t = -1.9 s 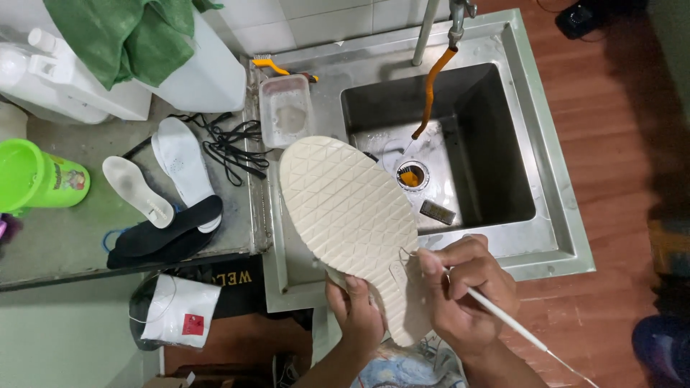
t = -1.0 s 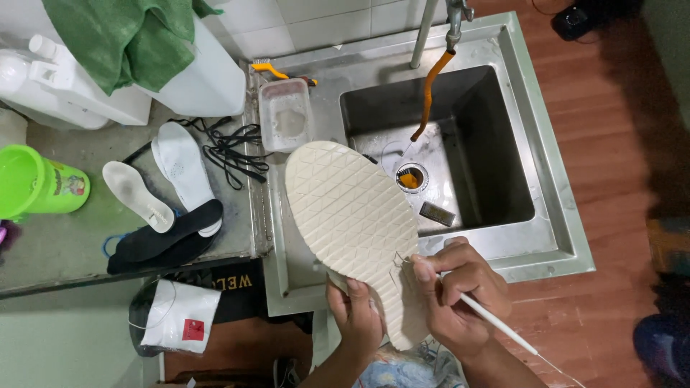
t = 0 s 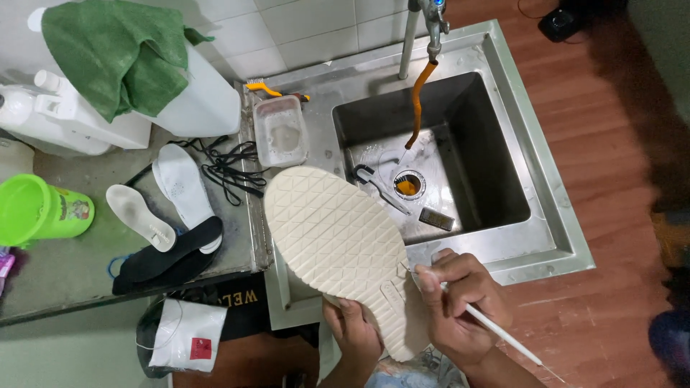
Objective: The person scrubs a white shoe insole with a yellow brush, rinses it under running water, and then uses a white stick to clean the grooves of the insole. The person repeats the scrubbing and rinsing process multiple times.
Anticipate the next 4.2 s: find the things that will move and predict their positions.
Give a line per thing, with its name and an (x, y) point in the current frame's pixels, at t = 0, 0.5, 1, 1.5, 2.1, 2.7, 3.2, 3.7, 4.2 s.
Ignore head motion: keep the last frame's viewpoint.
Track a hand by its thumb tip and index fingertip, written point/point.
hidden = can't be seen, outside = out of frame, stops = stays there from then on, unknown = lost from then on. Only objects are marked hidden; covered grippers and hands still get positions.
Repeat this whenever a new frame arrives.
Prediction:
shoe with cream sole: (347, 254) (347, 255) (344, 255) (342, 255) (356, 252) (362, 255) stops
white stick with metal hook tips: (487, 322) (479, 333) (494, 323) (484, 336) (485, 321) (456, 327) (456, 333) (452, 332) (449, 339)
left hand: (346, 302)/(339, 285) (344, 300)/(344, 286) (344, 304)/(333, 284) (341, 299)/(345, 287) (345, 293)/(344, 280) (359, 309)/(341, 269) (366, 311)/(357, 265) (371, 315)/(353, 272) (367, 315)/(346, 276)
right hand: (424, 274)/(448, 314) (416, 281)/(443, 320) (433, 264)/(457, 307) (425, 270)/(446, 313) (425, 271)/(453, 310) (397, 293)/(430, 330) (389, 290)/(428, 329) (385, 288)/(425, 332) (393, 294)/(428, 343)

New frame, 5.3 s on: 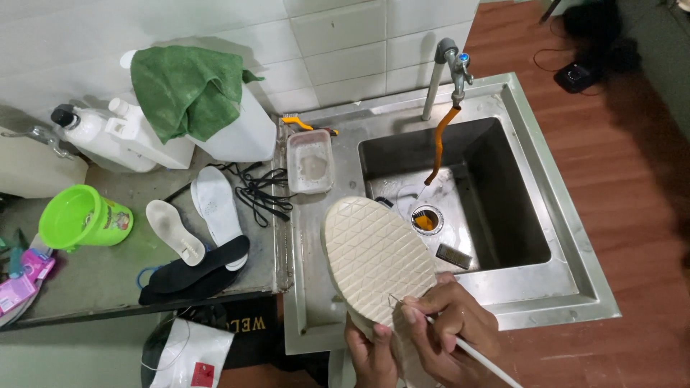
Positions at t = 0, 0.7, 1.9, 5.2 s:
shoe with cream sole: (384, 278) (365, 271) (372, 274) hidden
white stick with metal hook tips: (470, 350) (432, 342) (414, 373) hidden
left hand: (382, 328)/(374, 291) (359, 315)/(357, 284) (359, 321)/(362, 295) unknown
right hand: (407, 308)/(442, 345) (376, 294)/(407, 336) (366, 318)/(396, 364) unknown

